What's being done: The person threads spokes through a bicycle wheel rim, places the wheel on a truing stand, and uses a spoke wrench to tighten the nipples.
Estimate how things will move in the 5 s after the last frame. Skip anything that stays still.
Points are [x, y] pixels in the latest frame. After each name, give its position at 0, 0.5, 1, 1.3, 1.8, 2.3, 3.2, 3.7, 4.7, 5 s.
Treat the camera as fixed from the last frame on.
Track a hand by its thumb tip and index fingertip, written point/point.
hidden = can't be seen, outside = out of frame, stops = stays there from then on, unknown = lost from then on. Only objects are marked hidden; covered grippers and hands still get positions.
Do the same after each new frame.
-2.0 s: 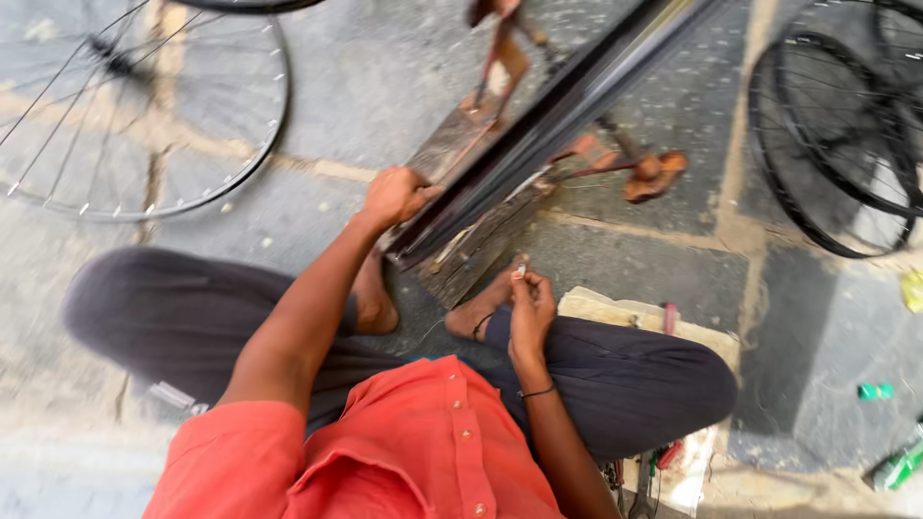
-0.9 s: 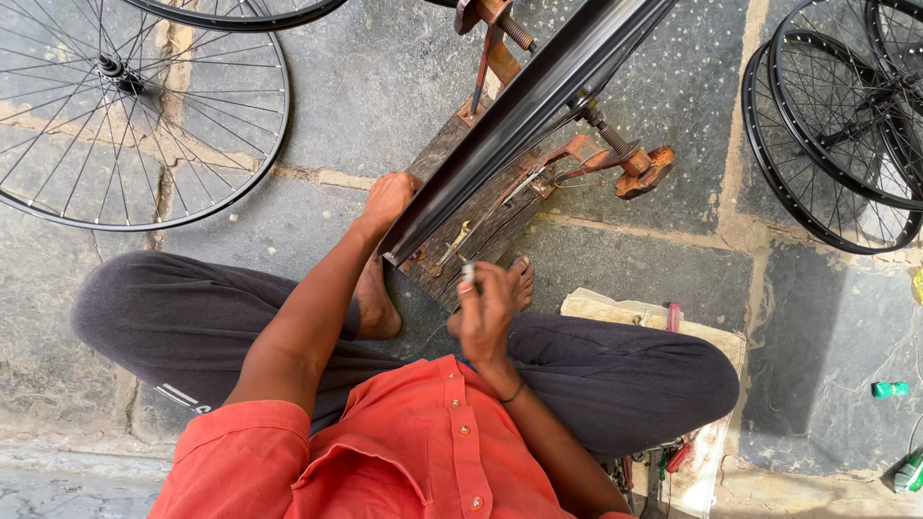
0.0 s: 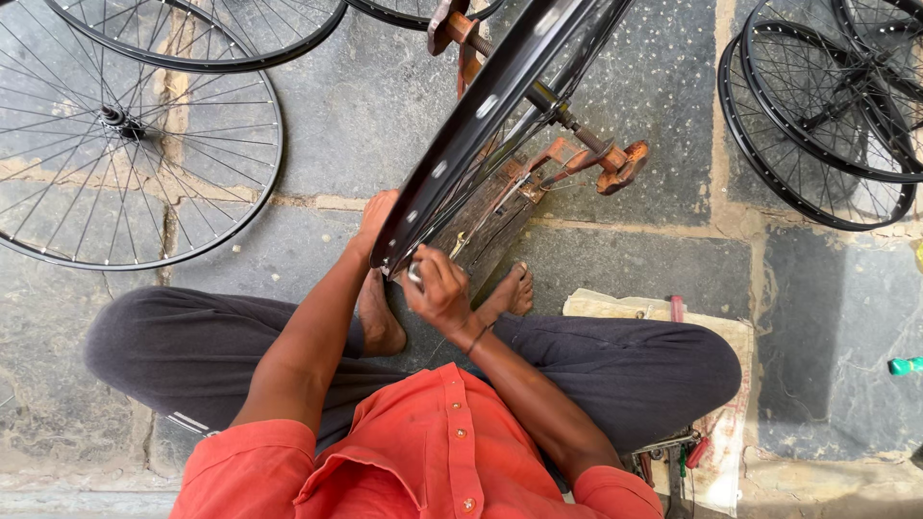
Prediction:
black spoked bicycle wheel: [512, 101] [513, 119] [505, 120] [503, 119] [505, 111] [495, 124] [583, 112] [635, 131] [458, 147] [451, 146]
small round metal spoke wrench: [414, 274] [402, 294] [396, 295] [412, 276] [411, 268] [432, 245] [483, 192] [544, 143] hidden hidden
left hand: [408, 209]/[400, 211] [412, 214]/[403, 215] [407, 209]/[400, 208] [408, 213]/[400, 212] [404, 212]/[402, 202] [381, 272]/[385, 255] [448, 180]/[449, 205] [541, 134]/[525, 89] [391, 271]/[396, 278] [403, 283]/[369, 257]
right hand: [402, 262]/[415, 266] [378, 279]/[407, 296] [374, 280]/[406, 303] [402, 273]/[420, 274] [402, 265]/[418, 265] [434, 264]/[441, 234] [472, 202]/[500, 179] [537, 154]/[540, 139] [445, 243]/[472, 272] [444, 243]/[469, 272]

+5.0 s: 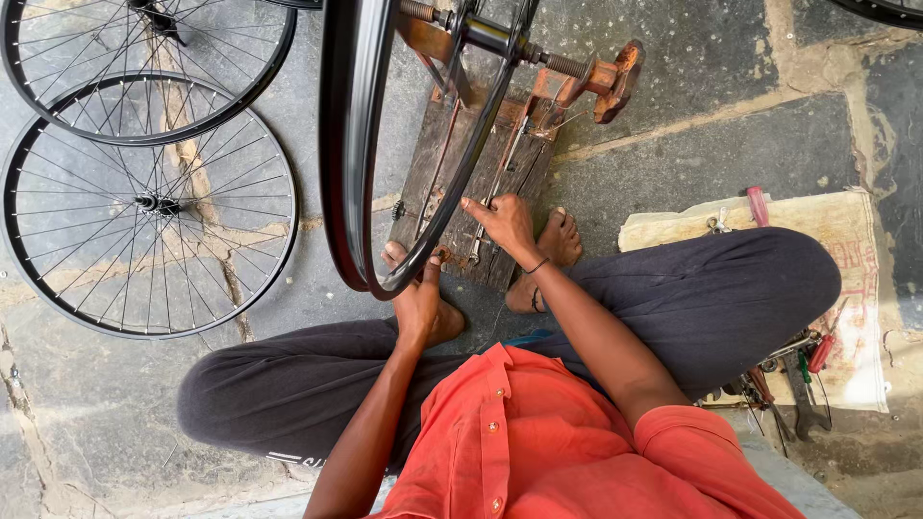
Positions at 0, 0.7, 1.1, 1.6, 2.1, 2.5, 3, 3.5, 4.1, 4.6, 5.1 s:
black spoked bicycle wheel: [433, 98] [435, 97] [432, 97] [439, 106] [431, 106] [415, 98] [456, 86] [465, 79] [468, 67] [487, 68] [457, 88]
small round metal spoke wrench: hidden hidden hidden hidden hidden [472, 202] [389, 242] [375, 223] [372, 213] [504, 135] hidden
left hand: [433, 261]/[393, 244] [434, 255]/[415, 241] [423, 263]/[410, 253] [400, 257]/[347, 232] [429, 262]/[411, 241] [385, 289]/[373, 273] [361, 287]/[357, 255] [345, 248]/[346, 237] [334, 232]/[355, 225] [345, 207]/[343, 185] [373, 268]/[385, 261]
right hand: [465, 204]/[501, 225] [466, 202]/[502, 224] [463, 204]/[497, 226] [468, 202]/[505, 223] [467, 202]/[503, 223] [473, 219]/[483, 204] [397, 277]/[369, 229] [377, 262]/[354, 214] [370, 250]/[386, 215] [513, 187]/[526, 143] [469, 219]/[506, 239]

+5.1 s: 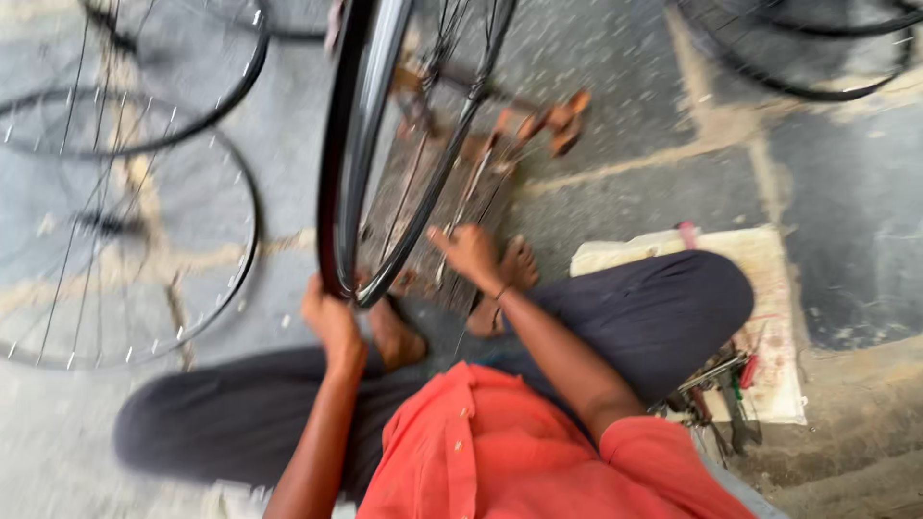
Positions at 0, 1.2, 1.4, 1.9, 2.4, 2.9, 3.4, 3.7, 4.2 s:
black spoked bicycle wheel: [415, 108] [391, 158] [391, 155] [390, 145] [383, 152] stops
left hand: [333, 279]/[345, 272] [400, 267]/[374, 249] [397, 266]/[377, 252] [378, 274]/[362, 262] [364, 249]/[303, 218] [393, 272]/[377, 260] [367, 292]/[329, 273] [377, 283]/[349, 264] [386, 279]/[368, 263]

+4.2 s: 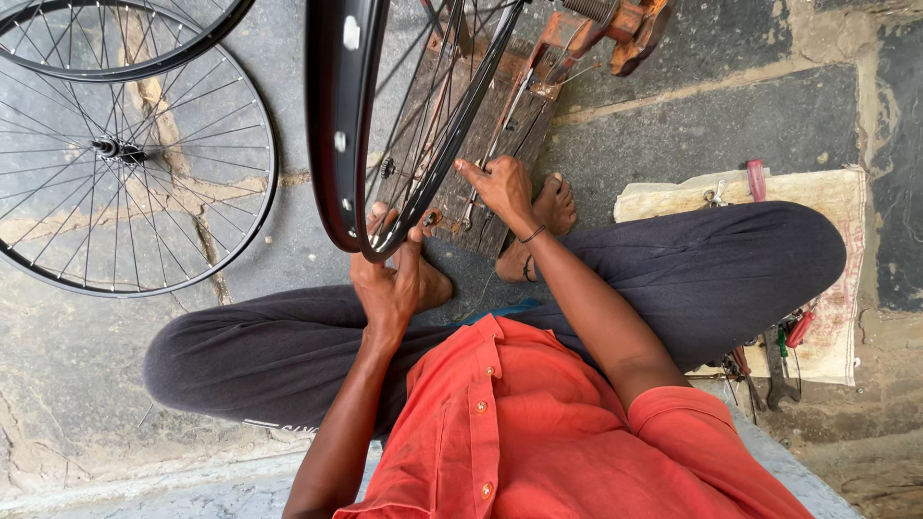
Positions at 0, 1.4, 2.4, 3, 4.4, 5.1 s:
black spoked bicycle wheel: [411, 87] [454, 26] [473, 35] [469, 41] [412, 76] [416, 76]
small round metal spoke wrench: hidden [353, 186] [378, 179] hidden hidden hidden
left hand: [414, 232]/[394, 213] [328, 200]/[333, 195] [338, 190]/[340, 174] [339, 177]/[345, 174] [384, 221]/[399, 224] [435, 218]/[409, 198]
right hand: [457, 165]/[496, 189] [372, 196]/[344, 150] [370, 224]/[330, 154] [357, 156]/[360, 121] [468, 152]/[503, 179] [469, 154]/[504, 180]

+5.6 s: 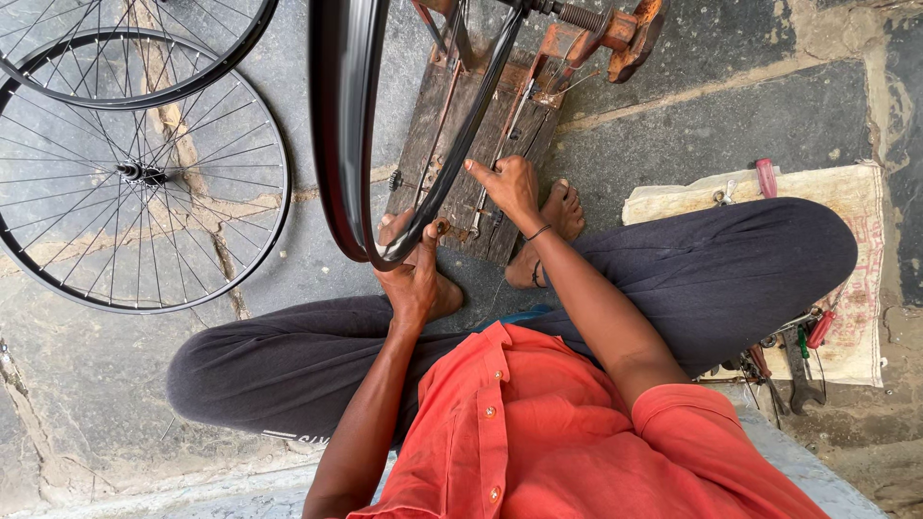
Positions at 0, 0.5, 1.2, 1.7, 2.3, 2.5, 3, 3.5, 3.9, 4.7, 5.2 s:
black spoked bicycle wheel: [411, 89] [417, 97] [422, 102] [422, 102] [426, 101] [427, 102] [415, 107] [414, 109] [417, 110] [413, 111] [402, 106]
left hand: [432, 229]/[412, 213] [431, 230]/[411, 215] [439, 233]/[408, 213] [436, 232]/[411, 215] [436, 233]/[412, 214] [438, 234]/[413, 214] [377, 301]/[326, 271] [396, 266]/[372, 245] [431, 257]/[411, 238] [412, 253]/[389, 226] [334, 304]/[290, 269]

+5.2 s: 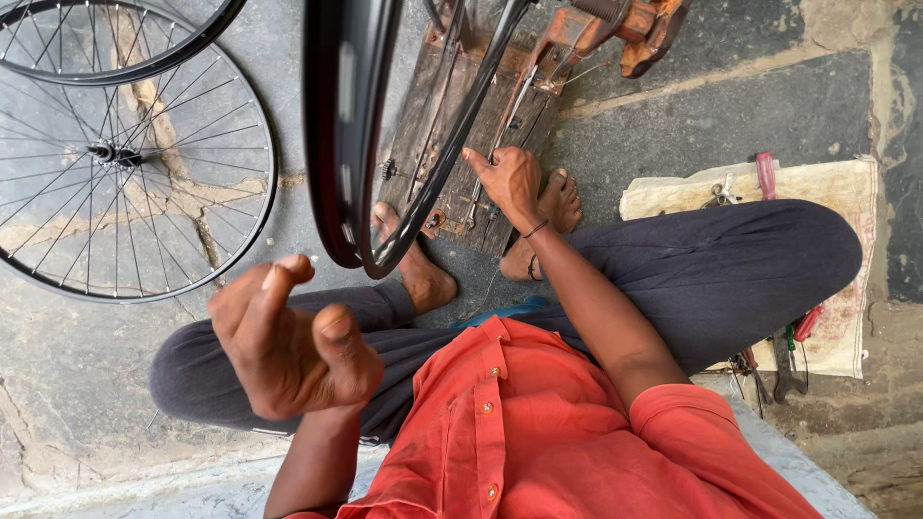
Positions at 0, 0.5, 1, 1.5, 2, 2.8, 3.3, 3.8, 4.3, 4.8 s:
black spoked bicycle wheel: [407, 89] [406, 88] [408, 87] [414, 84] [472, 48] [504, 43] [506, 15] [537, 14] outside outside
small round metal spoke wrench: hidden hidden hidden hidden [418, 233] [395, 215] [627, 193] [561, 201] [533, 209] [530, 210]
left hand: [332, 304]/[284, 267] [401, 249]/[372, 231] [422, 236]/[403, 212] [391, 266]/[377, 246] [385, 250]/[379, 224] [351, 239]/[354, 208] [394, 244]/[405, 223] [441, 140]/[439, 124] [456, 143]/[445, 141] [452, 139]/[443, 137]
right hand: [466, 152]/[503, 178] [468, 151]/[505, 176] [468, 151]/[503, 176] [469, 158]/[503, 172] [414, 252]/[412, 207] [387, 231]/[387, 195] [625, 212]/[630, 191] [558, 208]/[559, 207] [534, 214]/[537, 215] [531, 217]/[534, 212]

